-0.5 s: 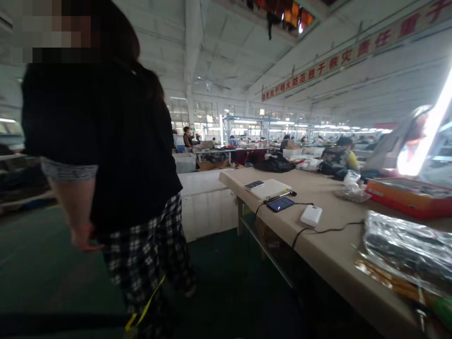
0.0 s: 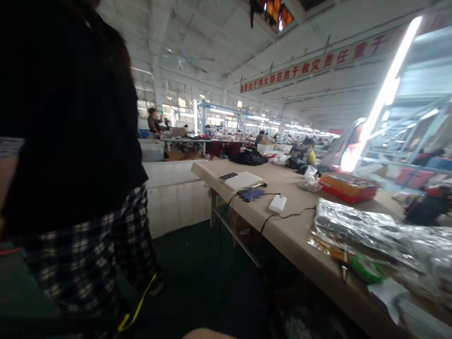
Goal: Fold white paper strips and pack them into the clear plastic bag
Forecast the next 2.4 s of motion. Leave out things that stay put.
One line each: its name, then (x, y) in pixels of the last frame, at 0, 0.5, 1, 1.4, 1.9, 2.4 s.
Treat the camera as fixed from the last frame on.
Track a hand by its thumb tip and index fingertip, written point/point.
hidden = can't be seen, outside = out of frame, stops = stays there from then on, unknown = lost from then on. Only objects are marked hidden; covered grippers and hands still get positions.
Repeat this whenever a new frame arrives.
pink and green keypad phone: hidden hidden outside outside outside (315, 211)

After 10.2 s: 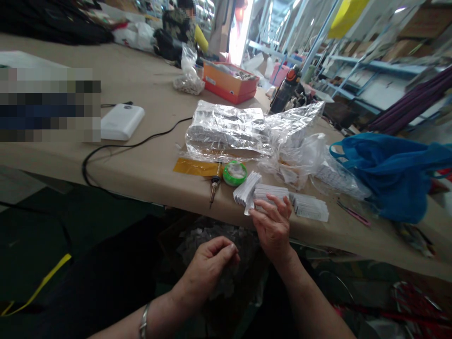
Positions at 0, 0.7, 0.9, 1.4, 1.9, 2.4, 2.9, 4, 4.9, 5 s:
bunch of white paper strips: (250, 206) (240, 236) (240, 242) (249, 242) (250, 245) (249, 252) (254, 256) (246, 266) (240, 292) (238, 289)
left hand: (237, 246)/(237, 259) (248, 227)/(250, 226) (249, 232)/(250, 232) (255, 234)/(259, 233) (260, 238)/(262, 237) (259, 240)/(261, 242) (261, 242)/(265, 246) (254, 247)/(261, 254) (256, 273)/(254, 285) (254, 272)/(253, 283)
right hand: (254, 212)/(250, 213) (266, 219)/(265, 205) (269, 217)/(264, 211) (258, 251)/(252, 254) (257, 259)/(247, 259) (305, 230)/(304, 215) (303, 242)/(298, 238) (267, 254)/(261, 233) (253, 276)/(245, 243) (251, 272)/(247, 244)

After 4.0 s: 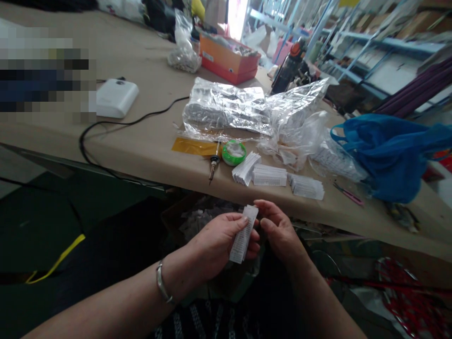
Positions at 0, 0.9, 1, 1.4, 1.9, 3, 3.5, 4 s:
bunch of white paper strips: (243, 234) (236, 255) (235, 253) (235, 255) (233, 255) (222, 245) (214, 213) (206, 201)
left hand: (250, 218)/(256, 225) (251, 239)/(250, 250) (250, 238)/(249, 248) (250, 241)/(250, 249) (248, 237)/(248, 245) (236, 230)/(235, 244) (222, 215)/(224, 225) (204, 193)/(208, 198)
right hand: (262, 225)/(257, 207) (249, 242)/(242, 216) (247, 239)/(244, 216) (242, 240)/(238, 224) (244, 237)/(238, 221) (234, 226)/(234, 219) (218, 210)/(221, 214) (210, 195)/(211, 199)

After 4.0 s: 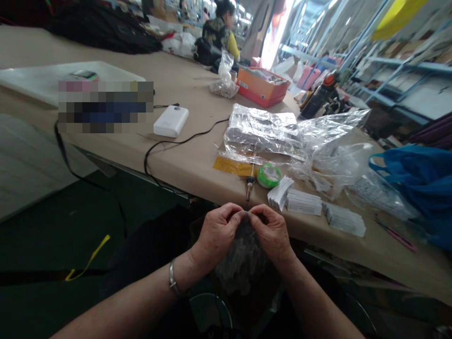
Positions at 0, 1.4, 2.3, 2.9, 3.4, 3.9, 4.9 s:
bunch of white paper strips: hidden hidden (283, 211) (288, 215) (283, 221) (275, 242) (280, 250)
left hand: (245, 214)/(247, 218) (240, 219)/(243, 224) (285, 226)/(285, 233) (293, 211)/(289, 218) (294, 219)/(287, 225) (284, 234)/(284, 234) (292, 243)/(292, 245)
right hand: (250, 216)/(249, 219) (264, 223)/(262, 222) (287, 217)/(284, 219) (293, 227)/(287, 224) (283, 247)/(277, 245) (299, 220)/(295, 210) (289, 264)/(281, 257)

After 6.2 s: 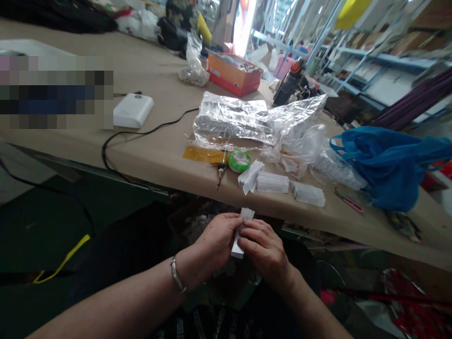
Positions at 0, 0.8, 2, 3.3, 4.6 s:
bunch of white paper strips: (242, 233) (242, 237) (237, 247) (223, 239) (214, 202)
left hand: (251, 223)/(252, 223) (251, 221)/(256, 225) (253, 235)/(252, 242) (238, 225)/(237, 233) (213, 194)/(217, 200)
right hand: (247, 243)/(237, 243) (257, 230)/(259, 223) (250, 231)/(247, 214) (239, 218)/(237, 215) (219, 195)/(219, 199)

